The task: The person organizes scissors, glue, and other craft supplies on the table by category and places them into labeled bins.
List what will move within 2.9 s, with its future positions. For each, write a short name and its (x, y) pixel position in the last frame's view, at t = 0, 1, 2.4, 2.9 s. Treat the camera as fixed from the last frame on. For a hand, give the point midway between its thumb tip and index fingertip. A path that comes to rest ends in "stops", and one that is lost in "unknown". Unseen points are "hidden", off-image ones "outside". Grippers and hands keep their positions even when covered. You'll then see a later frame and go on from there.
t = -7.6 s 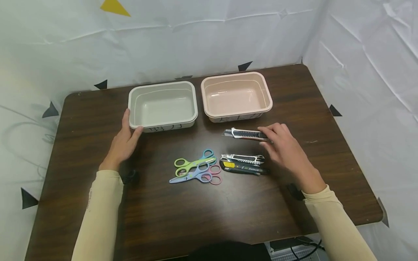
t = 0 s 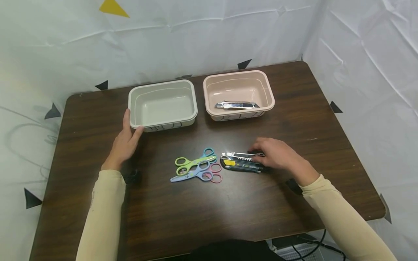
slim silver utility knife: (243, 156) (243, 155) (244, 152) (243, 140)
right hand: (250, 155) (250, 155) (252, 155) (251, 143)

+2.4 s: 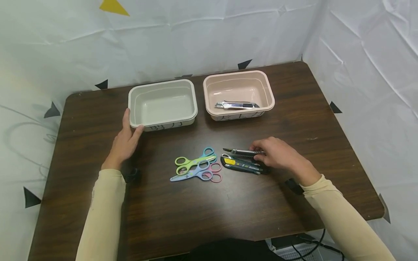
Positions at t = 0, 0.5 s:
slim silver utility knife: (244, 152) (243, 139)
right hand: (252, 155) (251, 143)

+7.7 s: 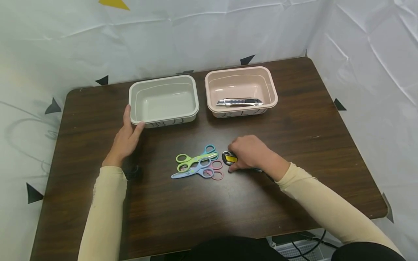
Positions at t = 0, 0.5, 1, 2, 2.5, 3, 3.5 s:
black and yellow utility knife: (244, 162) (245, 162) (245, 161) (245, 159) (245, 150) (244, 139) (243, 132)
right hand: (232, 162) (238, 163) (238, 162) (238, 160) (239, 152) (238, 141) (238, 133)

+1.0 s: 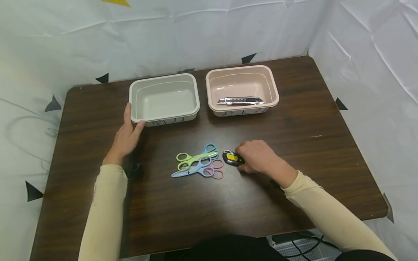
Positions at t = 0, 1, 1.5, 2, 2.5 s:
black and yellow utility knife: (246, 160) (245, 158) (245, 149) (245, 138) (244, 131)
right hand: (239, 161) (239, 159) (239, 151) (239, 140) (239, 133)

